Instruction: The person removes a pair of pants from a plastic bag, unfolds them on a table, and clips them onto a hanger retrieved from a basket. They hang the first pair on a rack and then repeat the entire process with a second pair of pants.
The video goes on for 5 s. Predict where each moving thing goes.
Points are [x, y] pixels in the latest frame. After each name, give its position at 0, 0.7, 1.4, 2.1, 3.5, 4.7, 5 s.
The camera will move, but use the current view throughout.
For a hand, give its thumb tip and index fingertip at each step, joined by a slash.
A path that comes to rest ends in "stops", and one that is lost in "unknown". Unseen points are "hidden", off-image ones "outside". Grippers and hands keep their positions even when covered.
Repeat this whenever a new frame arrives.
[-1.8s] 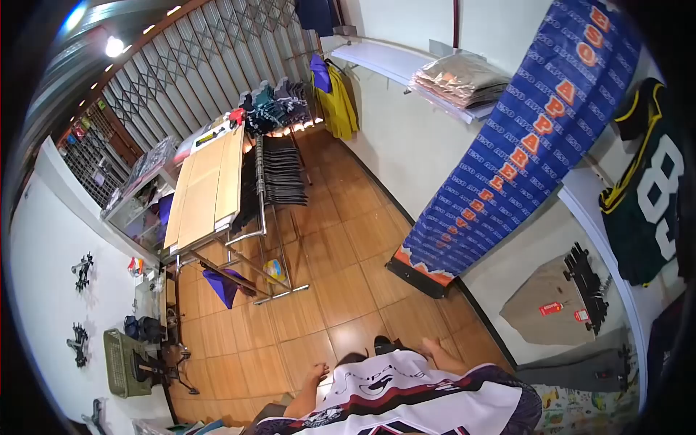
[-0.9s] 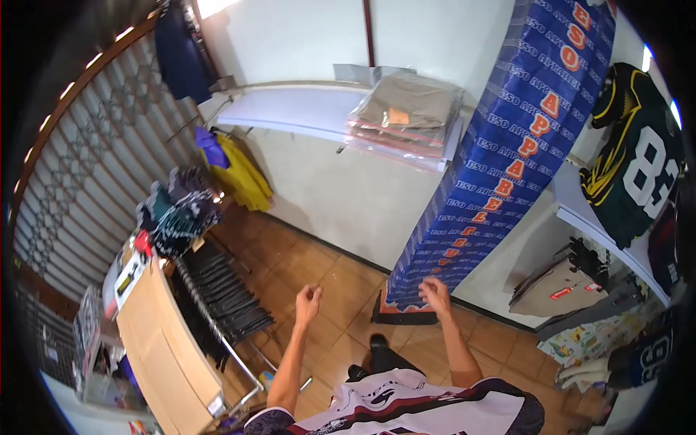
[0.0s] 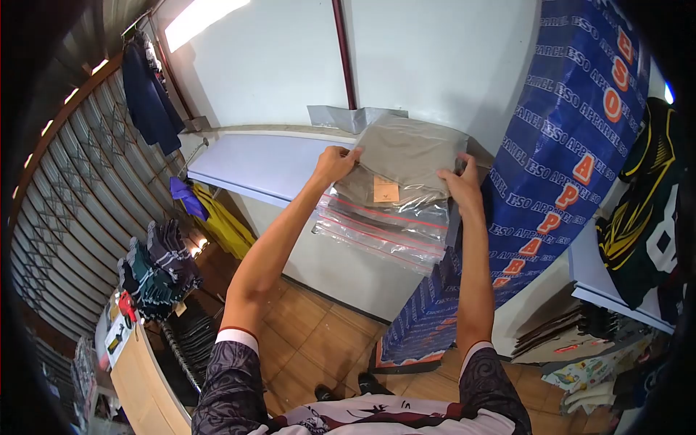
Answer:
khaki pants: [407, 156] [349, 210] outside outside [152, 434] stops
clear plastic zip bag: [402, 166] [346, 229] outside outside outside stops
left hand: [359, 152]/[345, 151] [296, 218]/[285, 217] outside outside outside outside outside
right hand: [442, 170]/[458, 155] [386, 237]/[388, 198] outside outside outside outside outside

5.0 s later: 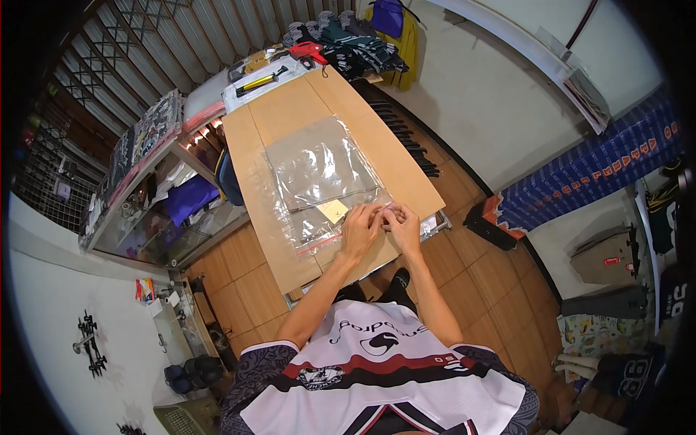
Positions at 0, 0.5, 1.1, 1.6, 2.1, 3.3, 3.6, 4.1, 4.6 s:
khaki pants: [321, 174] [321, 174] [321, 174] [321, 174] [321, 174] [321, 174] [321, 174] [325, 171] [338, 205]
left hand: [380, 213]/[379, 207] [380, 209]/[377, 206] [365, 214]/[361, 208] [352, 231]/[348, 221] [332, 223]/[327, 216] [327, 218]/[321, 209] [308, 176]/[292, 163] [290, 148]/[275, 147] [289, 150]/[276, 148]
right hand: [387, 210]/[387, 209] [389, 209]/[391, 213] [380, 218]/[383, 220] [367, 223]/[374, 227] [366, 225]/[371, 229] [357, 231]/[361, 230] [351, 224]/[346, 208] [355, 214]/[348, 198] [378, 255]/[368, 242]

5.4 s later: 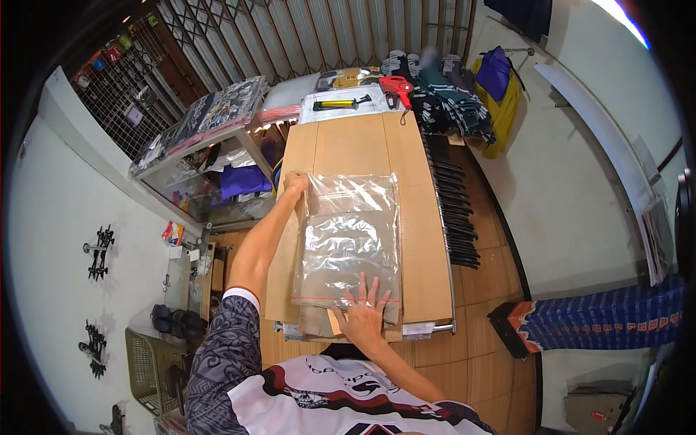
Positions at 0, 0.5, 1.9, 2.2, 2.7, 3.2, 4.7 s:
clear plastic zip bag: [348, 239] [344, 181] [168, 308] [172, 271] [174, 224] [222, 179] [297, 96]
left hand: [305, 173]/[305, 177] [293, 94]/[296, 99] [108, 283]/[112, 280] [120, 246]/[120, 240] [143, 205]/[143, 189] [193, 194]/[197, 188] [268, 61]/[270, 64]
right hand: [335, 309]/[347, 285] [334, 309]/[345, 281] [168, 281]/[172, 280] [176, 240]/[180, 241] [162, 202]/[164, 199] [199, 136]/[202, 136] [317, 51]/[320, 53]

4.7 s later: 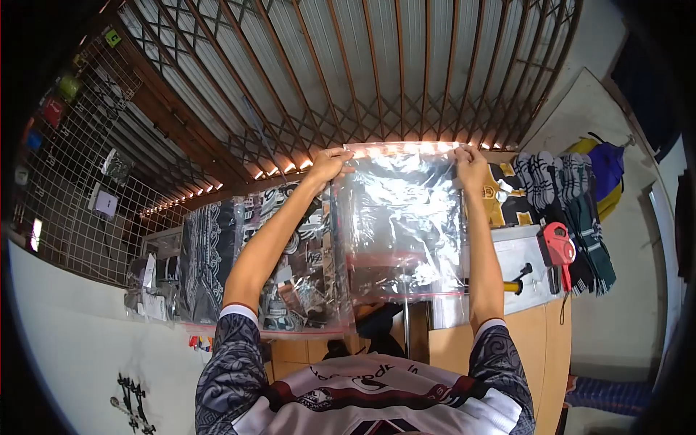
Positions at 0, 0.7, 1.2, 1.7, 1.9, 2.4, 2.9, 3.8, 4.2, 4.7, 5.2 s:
clear plastic zip bag: [402, 221] [383, 205] [384, 201] [384, 204] [381, 205] [388, 217] stops
left hand: [353, 152]/[352, 155] [347, 160]/[340, 161] [369, 284]/[382, 261] [377, 295]/[385, 255] [382, 289]/[385, 250] [327, 403]/[338, 382] outside/[331, 420] outside outside outside outside
right hand: [457, 147]/[458, 150] [373, 247]/[384, 224] [389, 253]/[399, 232] [392, 259]/[401, 246] [393, 260]/[403, 246] [368, 381]/[372, 377] [377, 432]/[381, 429] outside outside outside outside

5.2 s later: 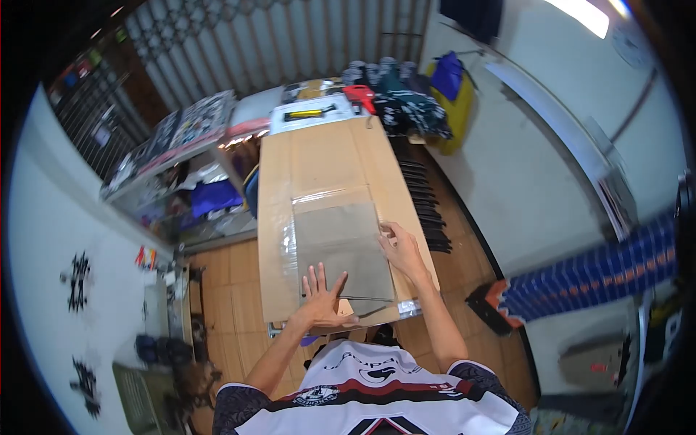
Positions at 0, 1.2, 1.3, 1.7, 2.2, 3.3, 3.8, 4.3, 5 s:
khaki pants: [341, 252] [334, 222] [337, 218] [341, 213] [333, 201] [343, 242] [348, 239] [348, 249] [358, 285]
left hand: [358, 321]/[340, 272] [338, 220]/[324, 199] [335, 213]/[322, 192] [318, 186]/[313, 178] [314, 189]/[311, 184] [330, 200]/[317, 182] [324, 173]/[316, 170] [350, 309]/[350, 298] [378, 404]/[377, 392]
right hand: [382, 237]/[384, 226] [341, 255]/[362, 223] [339, 252]/[362, 221] [335, 244]/[359, 214] [333, 229]/[354, 201] [337, 294]/[354, 263] unknown

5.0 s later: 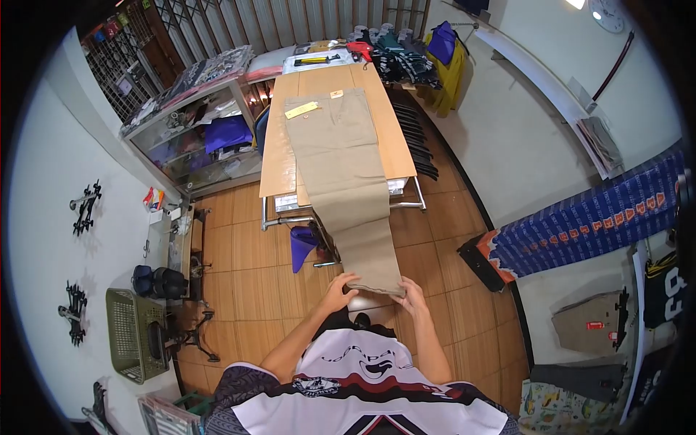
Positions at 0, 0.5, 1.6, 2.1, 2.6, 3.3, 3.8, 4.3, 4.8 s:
khaki pants: [346, 179] [329, 146] stops
black clip hanger: hidden hidden hidden [77, 317] [77, 317] [77, 320] [76, 322] [106, 320] [173, 282]
left hand: [357, 290]/[356, 276] [281, 362]/[286, 366] [207, 350]/[207, 349] [153, 379]/[154, 379] [85, 349]/[86, 350] [76, 340]/[76, 346] [75, 341]/[74, 346] [98, 337]/[99, 339] [147, 288]/[147, 283]
right hand: [400, 283]/[399, 276] [405, 351]/[402, 354] [263, 283]/[267, 285] [160, 266]/[163, 266] [90, 293]/[92, 291] [79, 297]/[81, 290] [81, 299]/[83, 292] [117, 292]/[119, 290] [210, 275]/[215, 275]

